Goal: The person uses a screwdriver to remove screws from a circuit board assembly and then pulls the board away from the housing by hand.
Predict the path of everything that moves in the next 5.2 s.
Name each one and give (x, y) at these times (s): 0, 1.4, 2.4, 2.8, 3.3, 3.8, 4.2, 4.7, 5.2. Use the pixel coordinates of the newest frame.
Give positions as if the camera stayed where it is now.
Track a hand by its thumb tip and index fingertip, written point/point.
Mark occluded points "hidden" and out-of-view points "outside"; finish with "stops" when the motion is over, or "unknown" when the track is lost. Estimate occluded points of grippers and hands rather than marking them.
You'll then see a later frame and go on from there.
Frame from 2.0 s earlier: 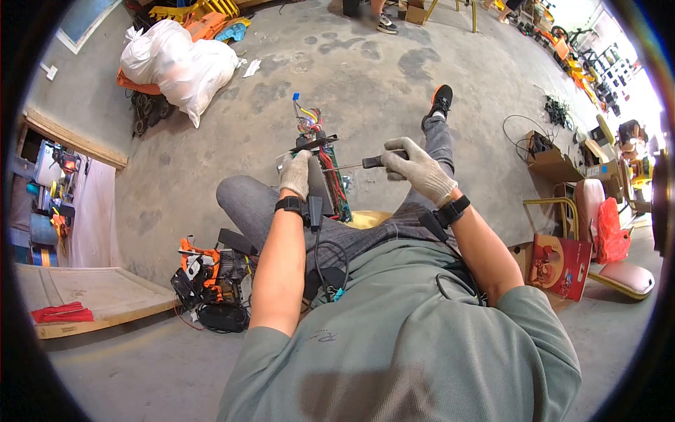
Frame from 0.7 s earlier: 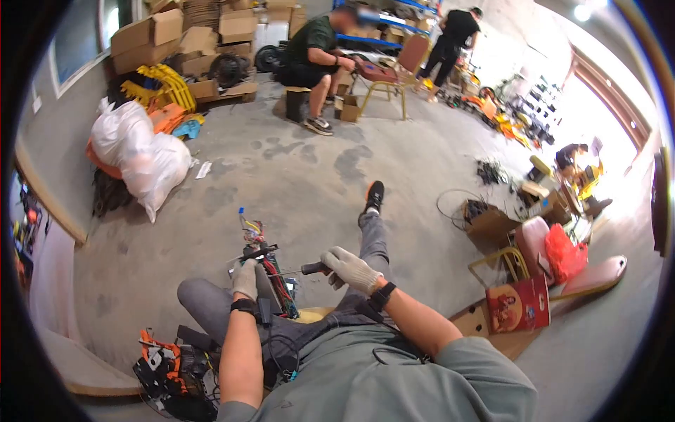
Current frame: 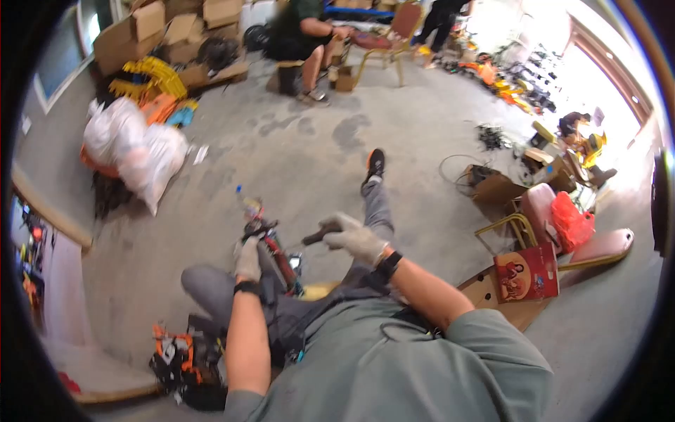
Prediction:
black and red screwdriver: (310, 239) (326, 233) (335, 223) (334, 226) (328, 226) (309, 229) (309, 231) (310, 232) (320, 227)
right hand: (325, 236)/(322, 225) (343, 222)/(339, 221) (341, 222)/(343, 215) (340, 221)/(344, 214) (337, 221)/(337, 222) (321, 223)/(319, 224) (321, 225)/(319, 229) (323, 225)/(320, 229) (333, 220)/(332, 226)

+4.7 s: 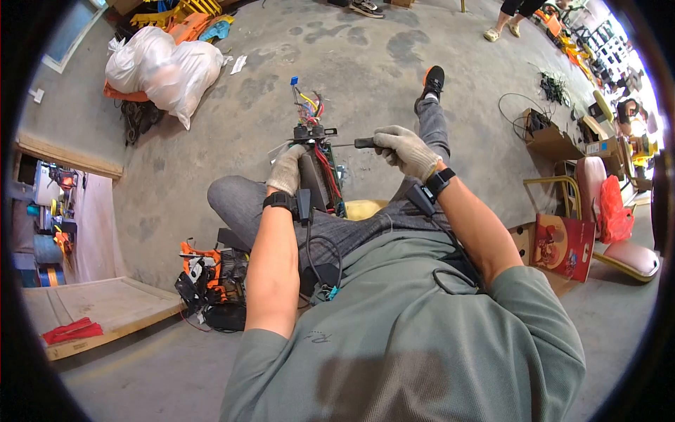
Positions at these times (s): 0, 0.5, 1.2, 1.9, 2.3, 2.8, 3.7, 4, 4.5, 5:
black and red screwdriver: (361, 142) (373, 138) (357, 146) (359, 146) (363, 144) (375, 143) (375, 152) (360, 151) (359, 154) (358, 156)
right hand: (376, 137)/(372, 141) (388, 132)/(387, 139) (373, 140)/(369, 140) (376, 141)/(372, 137) (378, 140)/(374, 138) (386, 138)/(382, 145) (397, 144)/(393, 140) (376, 151)/(377, 140) (375, 152)/(380, 147) (374, 149)/(384, 155)

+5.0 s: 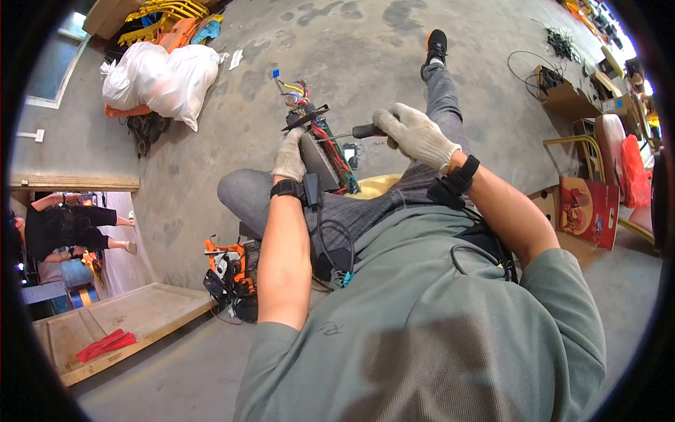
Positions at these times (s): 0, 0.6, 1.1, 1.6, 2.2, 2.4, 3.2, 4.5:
right hand: (375, 123)/(388, 128) (377, 113)/(375, 102) (378, 111)/(376, 98) (382, 108)/(381, 101) (382, 112)/(383, 104) (382, 107)/(383, 98) (384, 112)/(382, 103) (384, 110)/(382, 105)

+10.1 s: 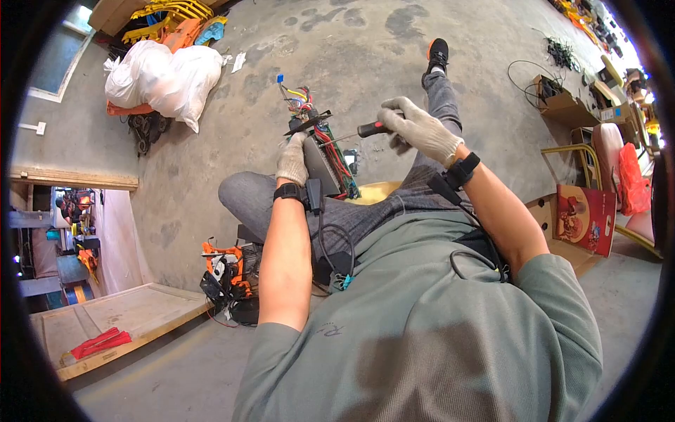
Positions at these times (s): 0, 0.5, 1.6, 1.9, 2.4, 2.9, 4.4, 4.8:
black and red screwdriver: (365, 131) (365, 134) (367, 134) (367, 135) (368, 136) (367, 138) (366, 147) (365, 139)
right hand: (385, 118)/(384, 112) (384, 122)/(386, 119) (387, 121)/(384, 119) (389, 120)/(386, 119) (387, 126)/(385, 125) (387, 133)/(384, 128) (385, 137)/(385, 132) (384, 134)/(386, 123)

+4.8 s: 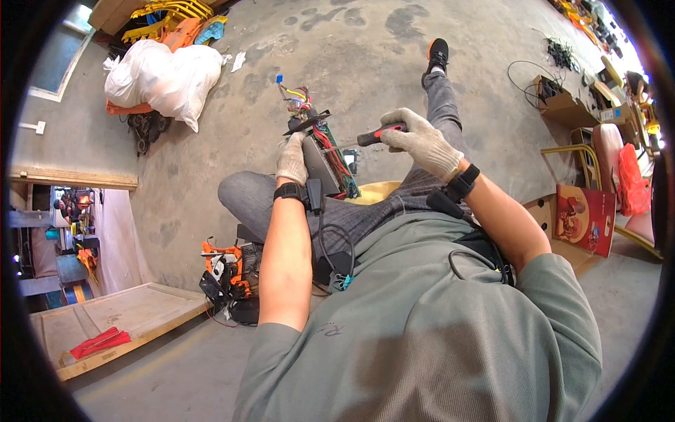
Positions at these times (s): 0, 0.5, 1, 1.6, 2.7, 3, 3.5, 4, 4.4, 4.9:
black and red screwdriver: (365, 139) (365, 137) (372, 131) (377, 117) (378, 119) (379, 119) (380, 121) (372, 125) (393, 110) (394, 105)
left hand: (301, 132)/(309, 135) (300, 132)/(306, 133) (300, 132)/(307, 133) (309, 131)/(319, 125) (311, 130)/(321, 126) (312, 130)/(323, 127) (311, 131)/(322, 128) (313, 130)/(324, 127) (306, 129)/(320, 126) (304, 133)/(313, 130)
right hand: (384, 134)/(386, 123) (381, 131)/(385, 119) (391, 122)/(392, 112) (395, 107)/(397, 103) (392, 115)/(398, 105) (391, 115)/(398, 105) (392, 115)/(401, 106) (387, 118)/(394, 110) (415, 97)/(415, 95) (410, 92)/(413, 92)

